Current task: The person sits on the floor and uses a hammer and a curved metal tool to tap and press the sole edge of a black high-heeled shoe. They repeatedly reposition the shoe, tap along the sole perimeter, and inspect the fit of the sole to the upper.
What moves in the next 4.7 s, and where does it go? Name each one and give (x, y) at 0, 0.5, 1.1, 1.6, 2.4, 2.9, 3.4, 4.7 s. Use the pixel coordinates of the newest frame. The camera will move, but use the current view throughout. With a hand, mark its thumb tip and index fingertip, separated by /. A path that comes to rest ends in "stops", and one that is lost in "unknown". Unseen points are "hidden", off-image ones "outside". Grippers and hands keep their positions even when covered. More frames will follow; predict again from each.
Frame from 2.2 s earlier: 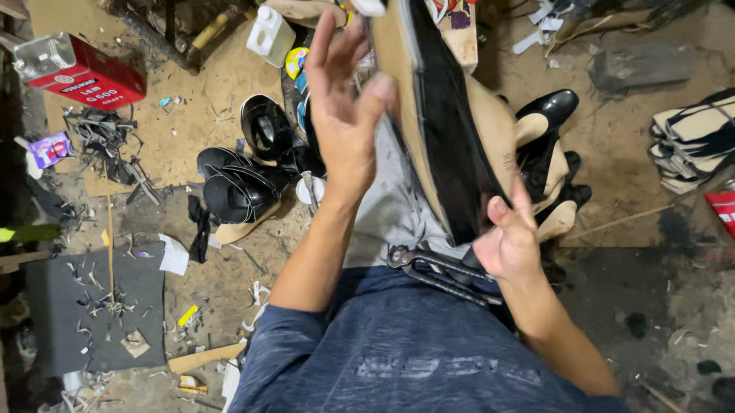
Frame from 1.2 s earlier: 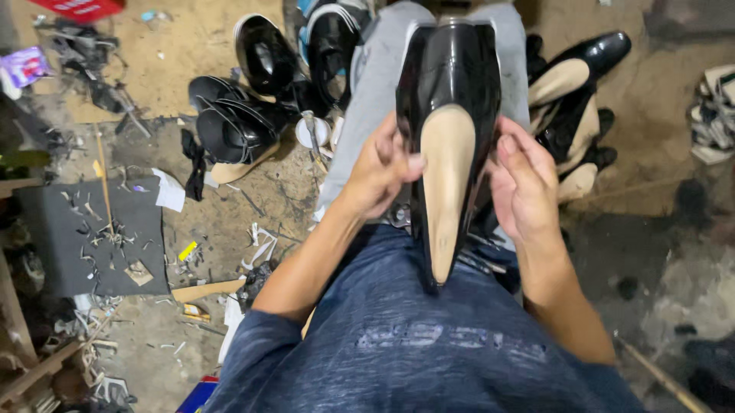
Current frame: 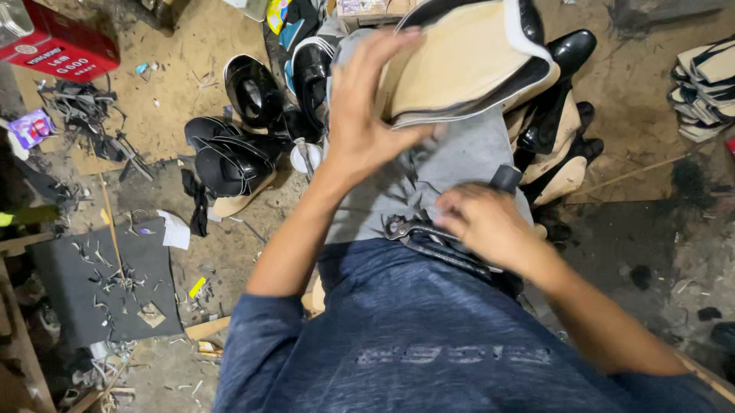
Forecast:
black patent shoe on a beige last: (465, 63) (436, 57) (409, 74) (438, 38) (444, 49) (433, 10) (404, 64) (421, 53)
dark metal pincers: (431, 241) (455, 179) (487, 103) (489, 41) (624, 26) (505, 107) (404, 148) (395, 110)
left hand: (426, 130)/(409, 52) (443, 54)/(443, 8) (429, 100)/(450, 52) (450, 46)/(464, 1) (462, 57)/(475, 4) (434, 2)/outside (348, 98)/(337, 66) (374, 66)/(368, 43)
right hand: (437, 221)/(442, 202) (453, 186)/(444, 176) (473, 141)/(481, 129) (464, 84)/(481, 81) (549, 62)/(533, 57) (485, 109)/(481, 113) (409, 154)/(404, 152) (403, 134)/(412, 121)

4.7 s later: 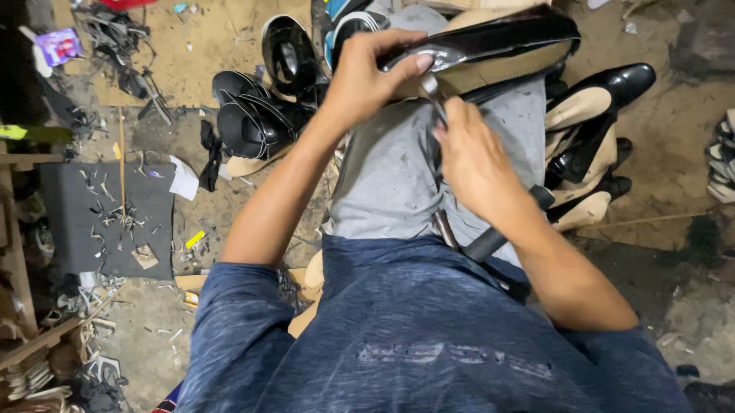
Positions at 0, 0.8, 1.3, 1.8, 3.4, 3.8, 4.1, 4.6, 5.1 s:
black patent shoe on a beige last: (477, 55) (477, 58) (485, 102) (444, 51) hidden hidden hidden hidden hidden
dark metal pincers: (439, 109) (429, 121) (432, 201) (419, 194) (412, 222) stops
left hand: (426, 58)/(424, 33) (410, 92)/(416, 32) (405, 89)/(391, 46) (400, 51)/(433, 40) (409, 50)/(436, 38) (407, 54)/(434, 39) (416, 55)/(440, 39) stops
right hand: (438, 134)/(451, 122) (430, 146)/(430, 134) (570, 96)/(568, 88) (419, 208)/(436, 178) outside outside outside outside outside

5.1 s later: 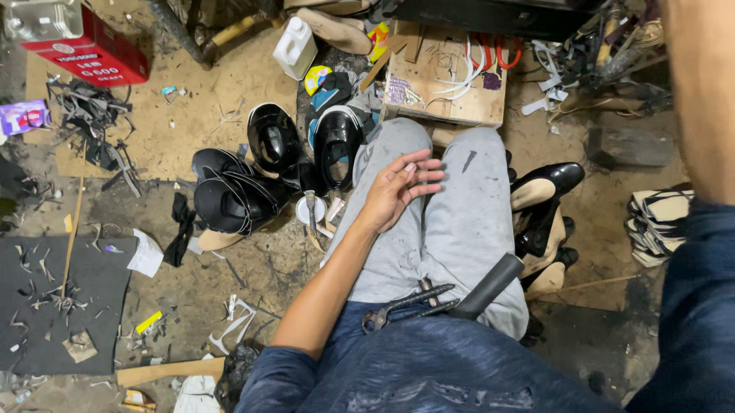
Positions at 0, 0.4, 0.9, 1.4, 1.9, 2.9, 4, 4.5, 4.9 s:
black patent shoe on a beige last: hidden (462, 127) (369, 181) (381, 201) (422, 177) (516, 185) (508, 193) (508, 181) (513, 192)
dark metal pincers: (402, 309) (402, 309) (386, 314) (369, 326) (431, 262) (592, 179) (551, 223) (521, 214) (566, 223)
left hand: (411, 167)/(428, 154) (393, 134)/(411, 117) (365, 180)/(348, 153) (386, 203)/(366, 167) (434, 174)/(422, 113) (522, 176)/(541, 137) (522, 195)/(543, 157) (508, 198)/(546, 144) (528, 205)/(575, 160)
right hand: (552, 8)/outside (521, 152)/(469, 128) (399, 288)/(407, 275) (363, 350)/(376, 321) (436, 265)/(419, 264) (539, 187)/(586, 187) (564, 253)/(547, 246) (537, 219)/(513, 206) (576, 233)/(559, 231)

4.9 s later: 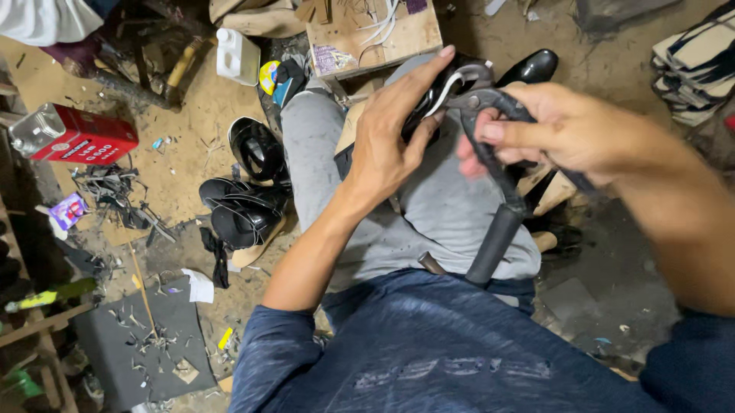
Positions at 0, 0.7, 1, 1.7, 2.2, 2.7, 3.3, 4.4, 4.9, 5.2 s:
black patent shoe on a beige last: (408, 115) (383, 113) (368, 117) (372, 104) (378, 98) (383, 106) (374, 118) (372, 120) (382, 120) (356, 136)
dark metal pincers: (491, 120) (433, 96) (422, 95) (422, 80) (413, 76) (416, 74) (422, 80) (426, 95) (427, 104) (389, 276)
left hand: (436, 120)/(443, 57) (407, 105)/(401, 36) (397, 101)/(380, 37) (366, 73)/(362, 31) (371, 69)/(367, 34) (375, 68)/(374, 40) (378, 67)/(384, 37) (373, 70)/(388, 43) (393, 70)/(408, 51) (337, 69)/(349, 34)
right hand: (487, 129)/(478, 133) (463, 134)/(460, 111) (413, 121)/(431, 100) (445, 98)/(443, 82) (437, 98)/(449, 81) (432, 100)/(449, 78) (413, 103)/(441, 86) (414, 110)/(435, 102) (419, 119)/(439, 104) (412, 274)/(404, 248)

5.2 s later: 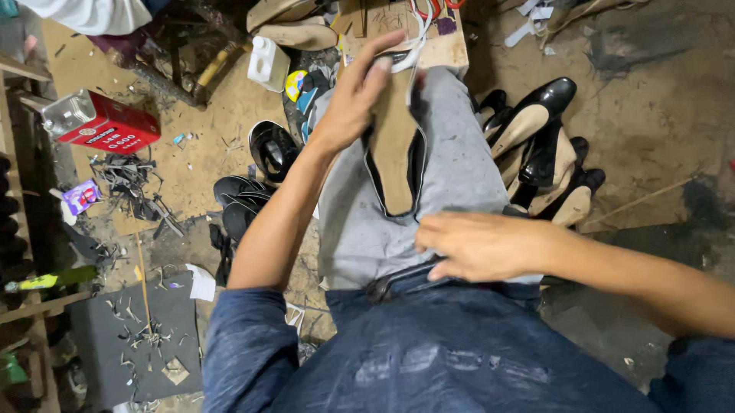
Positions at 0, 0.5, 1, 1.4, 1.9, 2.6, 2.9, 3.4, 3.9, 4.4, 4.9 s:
black patent shoe on a beige last: (395, 135) (421, 170) (426, 165) (424, 169) (426, 173) (425, 176) (427, 176) stops
cobbler's hammer with curved head and black handle: (503, 265) (519, 288) (599, 90) (473, 114) (478, 139) (434, 130) (441, 145) (494, 144) (457, 135) (447, 116) (567, 142)
left hand: (387, 68)/(401, 38) (411, 112)/(414, 105) (436, 131)/(441, 104) (431, 132)/(429, 100) (431, 134)/(429, 101) (433, 132)/(427, 98) (380, 99)/(437, 98) (379, 100)/(439, 99) (378, 100)/(441, 101) (378, 103)/(437, 103) (438, 135)/(442, 107)
right hand: (440, 276)/(432, 250) (553, 288)/(525, 267) (535, 152)/(530, 117) (451, 151)/(456, 132) (466, 154)/(475, 142) (437, 139)/(445, 134) (448, 166)/(450, 144) (464, 160)/(466, 150) (451, 162)/(455, 145) (442, 138)/(451, 118) (508, 128)/(484, 131)

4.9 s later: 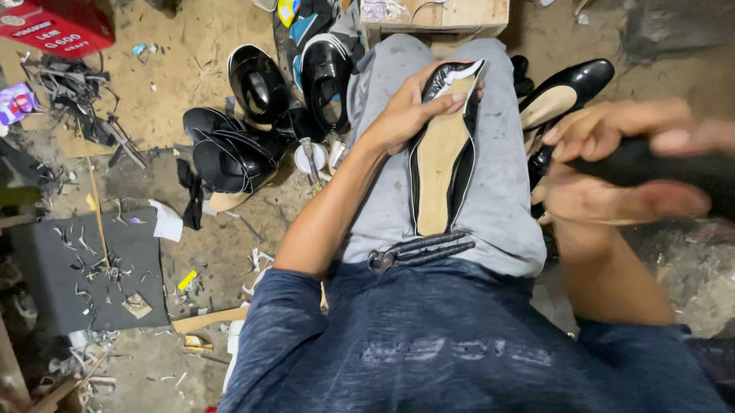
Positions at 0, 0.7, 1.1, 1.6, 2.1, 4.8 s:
black patent shoe on a beige last: (443, 147) (441, 152) (451, 158) (486, 61) (475, 73) outside
cobbler's hammer with curved head and black handle: (655, 163) (492, 119) (515, 269) (500, 267) stops
left hand: (460, 102)/(469, 68) (458, 99)/(463, 65) (458, 139)/(462, 104) (495, 81)/(488, 13) (489, 96)/(480, 34) (428, 69)/(442, 48)
right hand: (570, 123)/(532, 117) (472, 128)/(480, 122) (524, 263)/(510, 245) (559, 126)/(604, 99) (483, 100)/(626, 19) outside

